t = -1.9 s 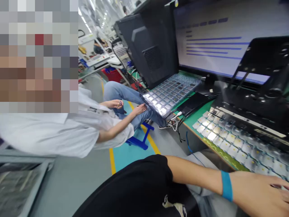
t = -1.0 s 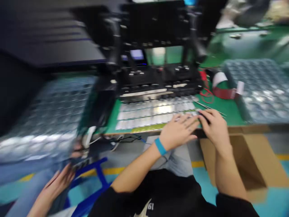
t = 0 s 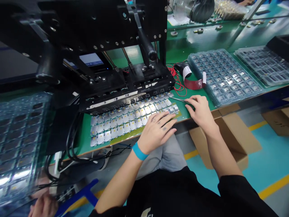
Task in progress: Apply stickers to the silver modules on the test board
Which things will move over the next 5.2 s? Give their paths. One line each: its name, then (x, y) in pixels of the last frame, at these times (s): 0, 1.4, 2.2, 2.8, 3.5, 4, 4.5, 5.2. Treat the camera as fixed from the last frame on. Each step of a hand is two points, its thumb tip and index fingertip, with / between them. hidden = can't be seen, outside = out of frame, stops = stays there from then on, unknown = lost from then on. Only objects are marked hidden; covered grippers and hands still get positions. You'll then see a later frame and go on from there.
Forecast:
small silver module: hidden (199, 98) (180, 106) stops
small silver module: hidden hidden hidden hidden hidden (223, 85) (209, 92) (188, 102)
left hand: (175, 129)/(177, 120) (181, 128)/(181, 116) (179, 129)/(179, 117) (182, 131)/(183, 116) stops
right hand: (186, 105)/(183, 101) (202, 100)/(201, 94) (195, 102)/(192, 98) unknown

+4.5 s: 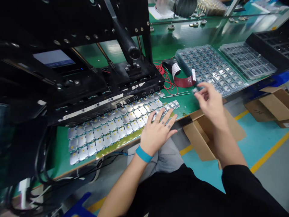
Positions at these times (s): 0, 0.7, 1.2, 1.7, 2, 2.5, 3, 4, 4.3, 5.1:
long metal tweezers: (177, 95) (177, 95) (176, 95) (178, 90) (169, 86) (171, 101) (174, 101) (210, 78) (215, 62) (191, 134)
red and white sticker sheet: (183, 80) (183, 80) (183, 80) (183, 80) (183, 80) (183, 80) (183, 80) (183, 80) (183, 80) (166, 119)
small silver module: (200, 88) (179, 101) stops
left hand: (176, 130)/(176, 115) (176, 130)/(177, 115) (177, 131)/(178, 121) (163, 144)/(166, 143) (157, 138)/(160, 129) (160, 137)/(161, 127) (169, 138)/(169, 127) (168, 136)/(168, 125) (170, 135)/(170, 124) (181, 139)/(142, 114)

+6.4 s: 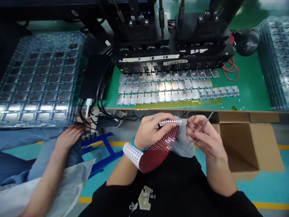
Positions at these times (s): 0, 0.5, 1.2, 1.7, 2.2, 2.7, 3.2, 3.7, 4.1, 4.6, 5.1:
long metal tweezers: (206, 122) (221, 116) (225, 116) (226, 119) (230, 120) (254, 73) (241, 74) (241, 75) (242, 76) (244, 83) (264, 99)
red and white sticker sheet: (156, 154) (158, 150) (158, 154) (157, 153) (158, 151) (182, 134) (186, 132) (186, 133) (187, 134) (186, 133) (190, 129)
left hand: (175, 123)/(175, 120) (177, 123)/(177, 120) (179, 125)/(178, 122) (181, 126)/(180, 123) (181, 126)/(181, 123) (197, 119)/(199, 115) (200, 116)/(197, 114) (200, 117)/(196, 114) (201, 116)/(196, 114) (200, 117)/(196, 114) (201, 115)/(202, 109)
right hand: (194, 135)/(193, 124) (230, 111)/(218, 106) (201, 117)/(210, 115) (202, 118)/(215, 118) (202, 121)/(213, 121) (225, 76)/(241, 78) (216, 76)/(231, 76) (214, 79)/(229, 78) (214, 81)/(228, 79) (213, 86)/(230, 85) (244, 97)/(272, 98)

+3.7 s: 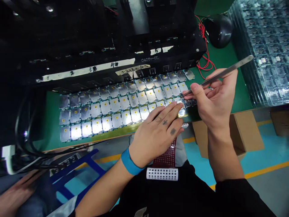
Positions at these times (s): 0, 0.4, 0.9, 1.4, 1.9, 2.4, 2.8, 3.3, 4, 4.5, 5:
long metal tweezers: (219, 76) (219, 77) (222, 85) (249, 118) hidden hidden (260, 99) (224, 76) (226, 78) (229, 85) (230, 85)
red and white sticker sheet: (166, 158) (166, 160) (166, 157) (166, 157) (151, 196) (150, 204) (161, 164) (175, 152) stops
left hand: (182, 127)/(178, 123) (183, 127)/(178, 123) (182, 127)/(178, 122) (180, 130)/(181, 122) (172, 140)/(175, 135) (171, 145)/(173, 139) (180, 133)/(181, 126) (188, 125)/(183, 119) stops
right hand: (188, 84)/(205, 79) (189, 86)/(205, 81) (189, 92)/(208, 87) (224, 115)/(258, 113) unknown

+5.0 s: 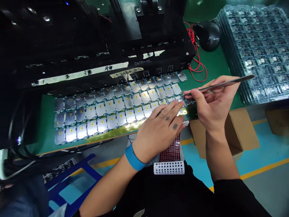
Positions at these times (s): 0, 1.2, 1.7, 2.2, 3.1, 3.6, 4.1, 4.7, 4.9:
long metal tweezers: (219, 85) (265, 149) (253, 140) (249, 107) (221, 77) (226, 83) (243, 82) (210, 118) (207, 123)
red and white sticker sheet: (171, 153) (152, 186) (153, 190) (166, 159) (179, 147) (179, 150) (179, 148) (176, 167) (172, 182)
left hand: (184, 124)/(180, 119) (171, 135)/(177, 131) (172, 134)/(177, 130) (179, 126)/(181, 122) (190, 121)/(185, 118) (190, 122)/(186, 117) (192, 121)/(189, 117) (188, 135)/(181, 121) (178, 135)/(174, 124)
right hand: (190, 89)/(211, 85) (211, 139)/(256, 142) (208, 135)/(252, 138) (216, 101)/(242, 100) (198, 79)/(215, 74) (198, 86)/(217, 83) (221, 83)/(235, 82) (186, 126)/(187, 121) (182, 132)/(183, 126)

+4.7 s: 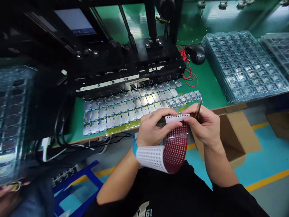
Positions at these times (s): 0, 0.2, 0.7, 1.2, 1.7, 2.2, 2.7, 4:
long metal tweezers: (198, 111) (196, 114) (187, 120) (190, 122) (223, 93) (216, 112) (214, 111) (213, 106)
red and white sticker sheet: (174, 149) (171, 160) (168, 162) (169, 161) (167, 156) (166, 160) (166, 159) (165, 156)
left hand: (183, 125)/(177, 115) (175, 125)/(172, 118) (171, 126)/(169, 125) (171, 127)/(168, 128) (167, 125)/(166, 126) (164, 126)/(163, 125) (164, 125)/(163, 125) (164, 123)/(163, 122)
right hand: (181, 119)/(181, 114) (178, 123)/(178, 117) (174, 125)/(174, 124) (173, 125)/(173, 127) (205, 114)/(202, 107) (191, 118)/(201, 115) (189, 116)/(198, 113) (187, 113)/(196, 113)

